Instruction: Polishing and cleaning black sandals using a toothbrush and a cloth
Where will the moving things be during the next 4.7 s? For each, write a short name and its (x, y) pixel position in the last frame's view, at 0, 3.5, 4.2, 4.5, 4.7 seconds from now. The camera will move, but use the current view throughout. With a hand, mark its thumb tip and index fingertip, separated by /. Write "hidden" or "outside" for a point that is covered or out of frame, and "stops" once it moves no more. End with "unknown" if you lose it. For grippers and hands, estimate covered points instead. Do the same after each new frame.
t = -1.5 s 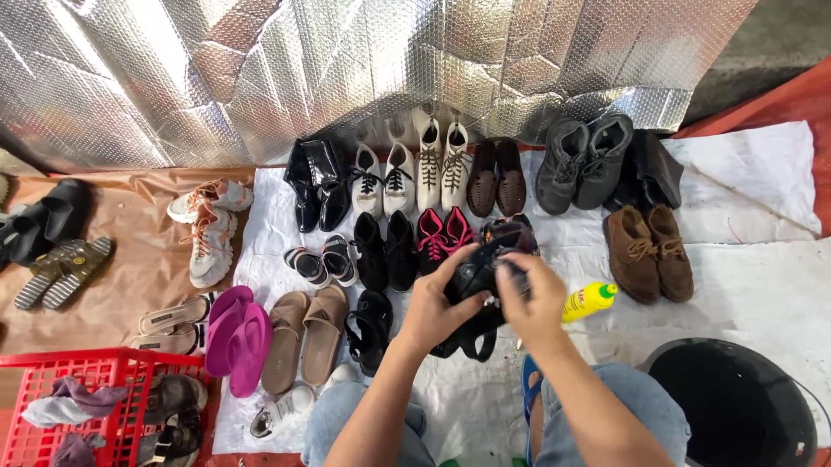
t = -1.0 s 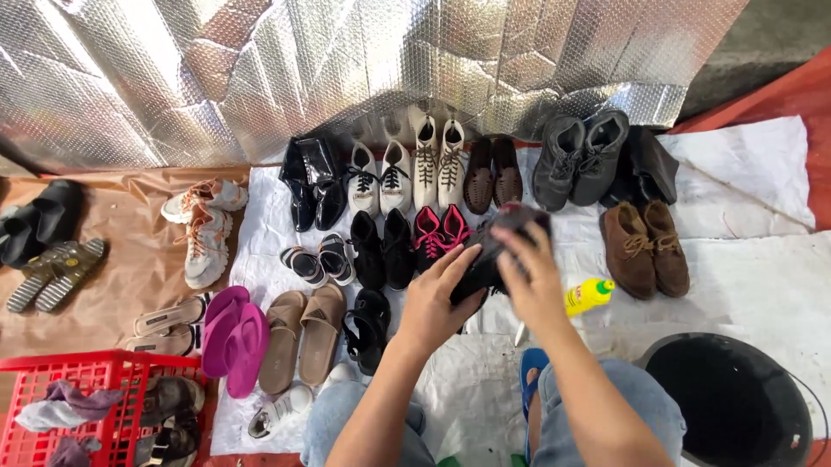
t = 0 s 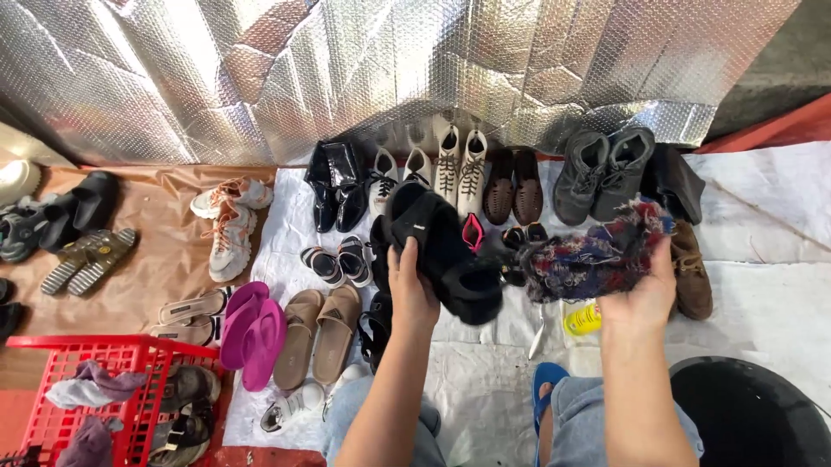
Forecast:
black strap sandal: (439, 253) (521, 222) (517, 249) (517, 247) (523, 191)
dark red-and-blue patterned cloth: (595, 257) (525, 354) stops
light grey and mauve cloth: (93, 387) (219, 291) (503, 240) (472, 230) (516, 239)
left hand: (412, 234)/(401, 223) (209, 278)/(193, 272) (533, 265)/(537, 243) (526, 254)/(507, 205) (553, 273)/(567, 253)
right hand: (662, 228)/(643, 210) (565, 266)/(550, 216) (555, 301)/(553, 250) (551, 290)/(554, 232) (563, 261)/(569, 218)

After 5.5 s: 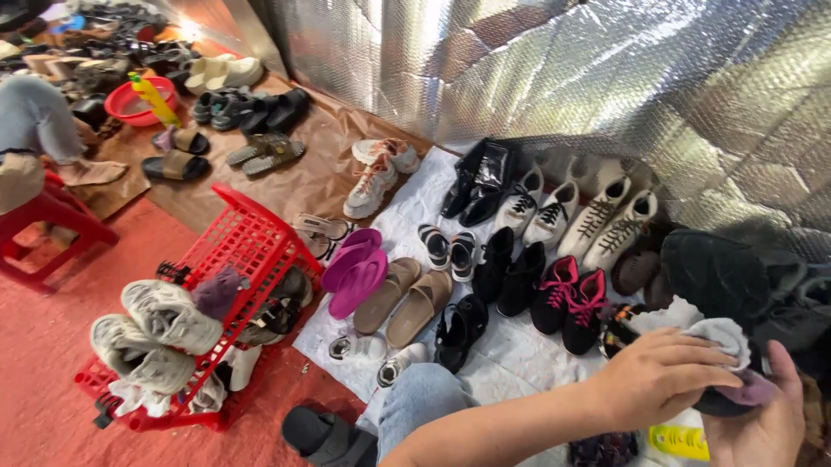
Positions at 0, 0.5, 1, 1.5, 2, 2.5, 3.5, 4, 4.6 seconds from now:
black strap sandal: (721, 301) (611, 340) (665, 328) (633, 305) (661, 329) (694, 312) (631, 339) (670, 307) (637, 363)
light grey and mauve cloth: (712, 348) (619, 272) (642, 313) (678, 348) (569, 252) (695, 362) (616, 251) (700, 361) (612, 264)
left hand: (711, 384)/(739, 382) (611, 295)/(636, 283) (625, 310)/(652, 311) (659, 349)/(688, 350) (558, 256)/(561, 231) (671, 368)/(700, 364) (596, 269)/(609, 239) (675, 382)/(716, 374) (606, 285)/(629, 259)
right hand: (750, 377)/(776, 350) (629, 368)/(658, 328) (692, 385)/(747, 351) (671, 370)/(717, 340) (712, 386)/(729, 344) (740, 369)/(749, 347) (645, 384)/(699, 340) (700, 379)/(752, 352) (654, 407)/(707, 356)

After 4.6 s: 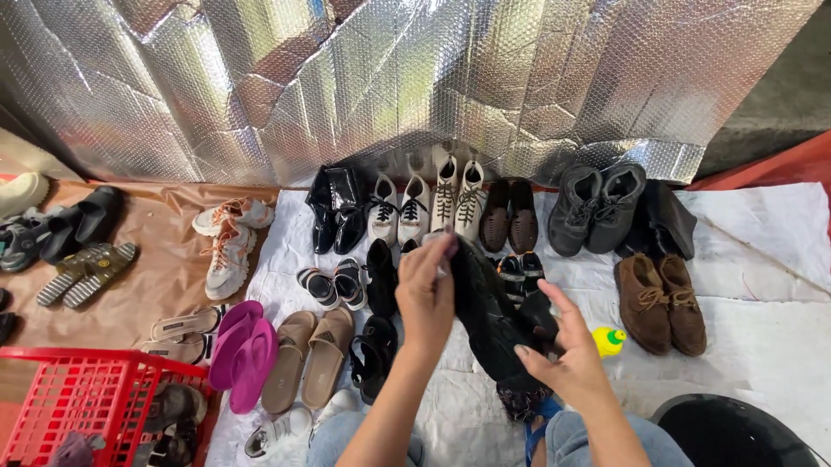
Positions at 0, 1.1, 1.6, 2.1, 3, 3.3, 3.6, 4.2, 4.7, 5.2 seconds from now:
black strap sandal: (496, 318) (522, 271) (554, 267) (517, 274) (507, 253) (520, 249) (470, 240) (490, 300) (516, 254) (494, 256)
light grey and mauve cloth: (439, 246) (513, 285) (493, 287) (495, 285) (498, 292) (519, 309) (480, 267) (448, 244) (533, 314) (504, 283)
left hand: (445, 265)/(447, 238) (495, 319)/(521, 284) (483, 303)/(486, 281) (491, 309)/(497, 286) (524, 324)/(545, 307) (523, 323)/(530, 301) (497, 297)/(509, 272) (463, 266)/(471, 247) (518, 331)/(543, 306) (525, 317)/(536, 296)
right hand: (519, 348)/(540, 285) (565, 311)/(592, 270) (608, 302)/(595, 276) (558, 305)/(552, 281) (542, 311)/(560, 273) (545, 307)/(562, 273) (498, 332)/(518, 287) (488, 343)/(517, 295) (537, 310)/(578, 273) (534, 323)/(559, 273)

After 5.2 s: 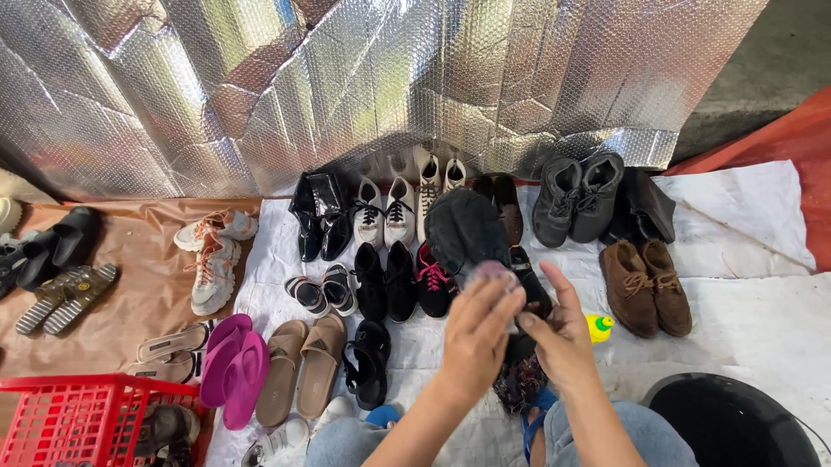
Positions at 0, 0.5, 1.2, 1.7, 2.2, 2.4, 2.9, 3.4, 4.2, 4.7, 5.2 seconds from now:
black strap sandal: (478, 253) (481, 324) (525, 249) (528, 251) (493, 282) (519, 266) (478, 320) (510, 335) (525, 292) (511, 310) (483, 323)
light grey and mauve cloth: (488, 279) (419, 255) (517, 301) (523, 304) (426, 266) (482, 290) (401, 258) (461, 276) (191, 411) (79, 426) (79, 426)
left hand: (511, 311)/(520, 290) (405, 265)/(408, 234) (533, 328)/(547, 321) (533, 329)/(542, 321) (442, 286)/(425, 248) (483, 316)/(489, 282) (400, 263)/(403, 250) (471, 296)/(492, 272) (175, 425)/(152, 427) outside (300, 354)/(286, 316)
right hand: (521, 317)/(543, 265) (518, 346)/(530, 281) (555, 297)/(571, 273) (568, 294)/(582, 274) (532, 327)/(539, 292) (562, 296)/(569, 274) (532, 354)/(527, 308) (521, 366)/(520, 335) (555, 304)/(572, 287) (539, 316)/(552, 301) (528, 360)/(536, 329)

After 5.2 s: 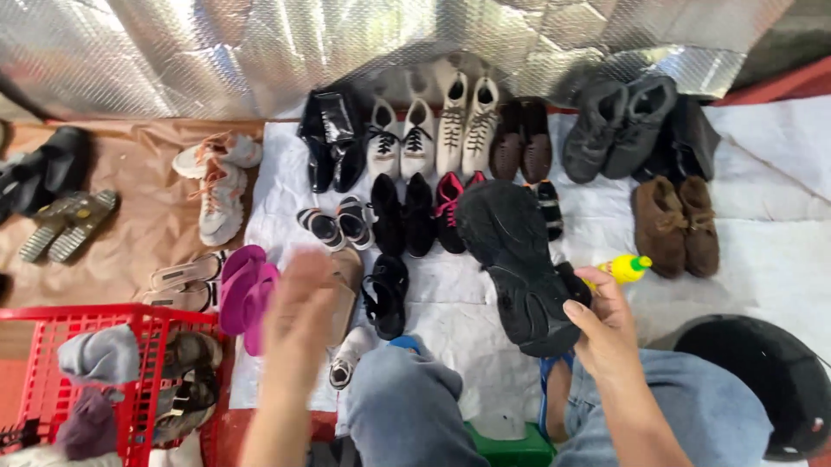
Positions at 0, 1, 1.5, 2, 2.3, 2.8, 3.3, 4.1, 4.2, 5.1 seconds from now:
black strap sandal: (519, 266) (502, 225) (444, 272) (469, 246) (514, 254) (544, 253) (499, 235) (479, 212) (467, 215) (453, 220)
dark red-and-blue patterned cloth: (540, 319) (540, 319) (533, 309) (554, 267) (636, 229) (641, 156) (564, 217) (507, 249) (507, 248) (535, 227)
left hand: (332, 295)/(312, 254) (483, 210)/(495, 204) (420, 278)/(424, 256) (467, 253)/(450, 221) (519, 262)/(507, 242) (555, 270)/(542, 246) (498, 227)/(493, 219) (473, 218)/(467, 204) (455, 215)/(449, 195) (419, 195)/(437, 187)
right hand: (568, 305)/(578, 273) (563, 282)/(566, 279) (536, 310)/(561, 306) (565, 266)/(559, 265) (610, 245)/(610, 237) (599, 174)/(605, 163) (539, 244)/(541, 228) (503, 271)/(500, 264) (492, 278)/(501, 276) (526, 235)/(530, 223)

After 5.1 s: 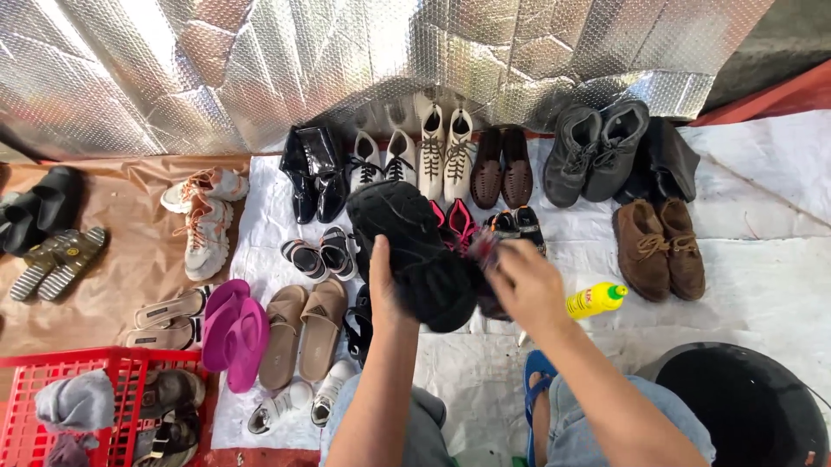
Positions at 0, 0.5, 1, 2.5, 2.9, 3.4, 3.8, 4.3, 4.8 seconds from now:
black strap sandal: (412, 256) (430, 255) (435, 240) (460, 278) (475, 304) (457, 284) (476, 292) (426, 257) (425, 250)
dark red-and-blue patterned cloth: (487, 263) (486, 346) (497, 258) (602, 236) (518, 226) (529, 243) (517, 225) (506, 345) (507, 343)
left hand: (375, 233)/(396, 223) (384, 243)/(422, 230) (411, 220)/(393, 217) (448, 249)/(470, 248) (476, 279)/(489, 246) (405, 250)/(445, 251) (456, 273)/(449, 275) (373, 225)/(419, 217) (393, 232)/(409, 232)
right hand: (486, 268)/(490, 255) (448, 312)/(460, 299) (468, 290)/(492, 274) (630, 215)/(644, 199) (528, 242)/(514, 225) (549, 232)/(548, 207) (522, 242)/(513, 235) (490, 297)/(482, 288) (491, 316)/(491, 322)

